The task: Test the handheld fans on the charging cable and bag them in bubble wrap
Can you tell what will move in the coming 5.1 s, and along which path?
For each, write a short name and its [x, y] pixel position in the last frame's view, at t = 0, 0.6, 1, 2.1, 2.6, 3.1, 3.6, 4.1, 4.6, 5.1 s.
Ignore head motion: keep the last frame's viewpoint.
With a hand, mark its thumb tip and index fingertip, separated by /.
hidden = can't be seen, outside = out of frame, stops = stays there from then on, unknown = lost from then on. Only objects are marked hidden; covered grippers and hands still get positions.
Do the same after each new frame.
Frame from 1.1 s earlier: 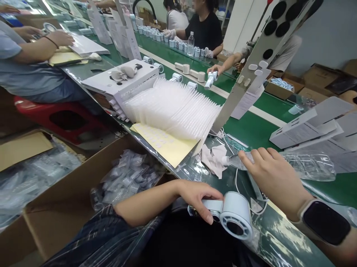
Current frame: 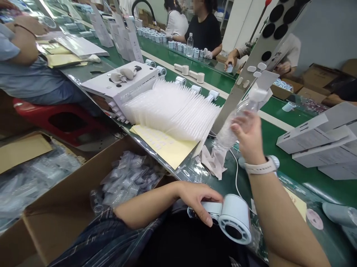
light blue handheld fan: [225, 217] [211, 179] [221, 184] [222, 186] [221, 184] [222, 187] [232, 185] [227, 180] [223, 175] [216, 170]
clear plastic bottle with white cap: [239, 121] [222, 123] stops
small off-white wiping cloth: [214, 160] [225, 168] [234, 174] [236, 180] [249, 176] [238, 185] [254, 191] [229, 184] [238, 176] [227, 147]
left hand: [205, 241]/[216, 217] [215, 182]/[222, 186] [234, 193]/[226, 195] [240, 202]/[227, 194] [230, 198]/[228, 193] [238, 209]/[227, 199] [221, 200]/[219, 184] [220, 195]/[218, 178] [221, 193]/[217, 177] [220, 185]/[216, 170]
right hand: [232, 122]/[243, 111] [231, 161]/[230, 166] [238, 177]/[236, 180] [235, 180]/[238, 180] [255, 176]/[256, 178] [233, 181]/[229, 162] [252, 184]/[234, 164] [226, 184]/[222, 166] [238, 165]/[227, 160] [237, 145]/[247, 132]

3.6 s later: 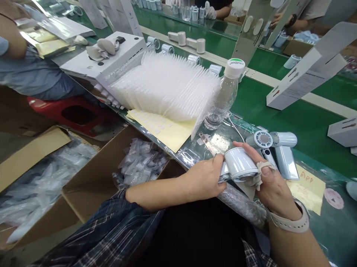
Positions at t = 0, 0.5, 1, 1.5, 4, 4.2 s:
light blue handheld fan: [234, 166] [229, 162] [225, 157] [218, 152] hidden outside
small off-white wiping cloth: [260, 174] [231, 165] [242, 157] [230, 127] stops
bubble wrap bag: hidden hidden hidden hidden [249, 158] [241, 164]
left hand: [223, 181]/[222, 165] [222, 177]/[221, 159] [223, 175]/[220, 159] [221, 167]/[218, 152] [264, 205]/[276, 198] [261, 198]/[270, 195]
right hand: [257, 165]/[237, 145] [228, 166]/[223, 147] [242, 146]/[229, 141] [242, 122]/[256, 106] unknown

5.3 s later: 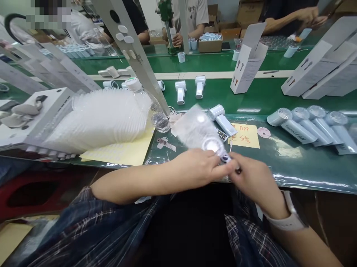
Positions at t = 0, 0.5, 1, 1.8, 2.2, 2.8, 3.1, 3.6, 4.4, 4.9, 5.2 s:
light blue handheld fan: [220, 154] [241, 158] [249, 153] hidden hidden hidden hidden hidden hidden hidden hidden
bubble wrap bag: [198, 132] [219, 116] [238, 121] hidden hidden hidden hidden hidden hidden hidden hidden
light blue handheld fan: [200, 86] [200, 86] [200, 86] [200, 86] [200, 86] [208, 79] [203, 72] [237, 135] [239, 147] [236, 150] [235, 149]
bubble wrap bag: hidden hidden hidden hidden hidden hidden hidden hidden hidden [124, 115] [131, 114]
left hand: [215, 162]/[232, 158] [242, 169]/[264, 168] [234, 147]/[244, 142] unknown
right hand: [223, 164]/[224, 161] [237, 163]/[237, 172] [254, 164]/[241, 159] unknown

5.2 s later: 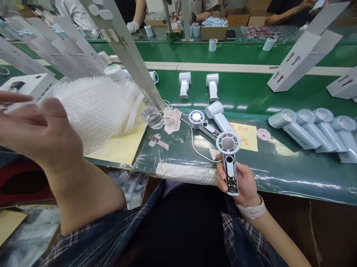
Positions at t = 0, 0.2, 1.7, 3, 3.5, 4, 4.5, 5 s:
light blue handheld fan: [229, 159] [229, 159] [201, 149] hidden hidden hidden hidden hidden
bubble wrap bag: [115, 110] [122, 111] [170, 129] hidden hidden hidden hidden hidden
light blue handheld fan: [213, 85] [213, 85] [213, 85] [213, 85] [213, 85] [206, 72] [185, 95] [181, 118]
light blue handheld fan: [185, 84] [185, 84] [185, 84] [185, 84] [185, 84] [193, 75] [157, 98] [189, 124]
right hand: [234, 160]/[217, 158] [234, 161]/[218, 158] [206, 162]/[207, 148] unknown

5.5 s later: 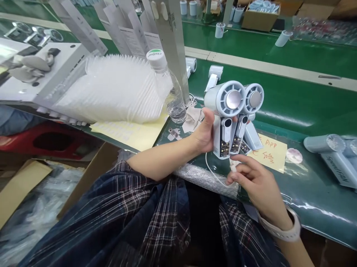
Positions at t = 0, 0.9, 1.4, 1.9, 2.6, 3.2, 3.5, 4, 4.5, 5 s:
light blue handheld fan: [247, 117] [229, 107] [242, 112] [331, 156] [293, 150] [288, 154] [283, 154] [290, 160] [288, 159] [295, 162]
light blue handheld fan: [224, 115] [212, 114] [224, 125] [239, 128] [261, 134] [253, 136] [254, 133] [256, 139] [251, 138] [266, 141]
white charging cable: [212, 172] [211, 165] [218, 173] [227, 168] stops
left hand: [206, 101]/[235, 125] [187, 101]/[222, 129] [203, 118]/[244, 123] unknown
right hand: [232, 171]/[233, 167] [230, 157]/[226, 164] [243, 161]/[241, 173] [263, 165]/[264, 155] [268, 164]/[261, 154] [264, 166]/[261, 156] [265, 164]/[260, 156] [268, 165]/[262, 157] [297, 161]/[263, 151] [292, 164]/[273, 156]

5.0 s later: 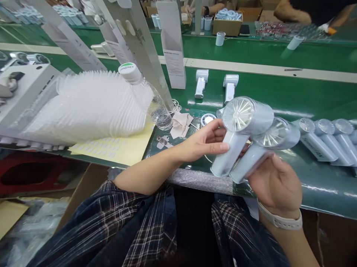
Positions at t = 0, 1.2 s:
left hand: [231, 148]/[232, 132] [237, 153]/[243, 138]
right hand: [271, 149]/[255, 144] [274, 146]/[267, 137]

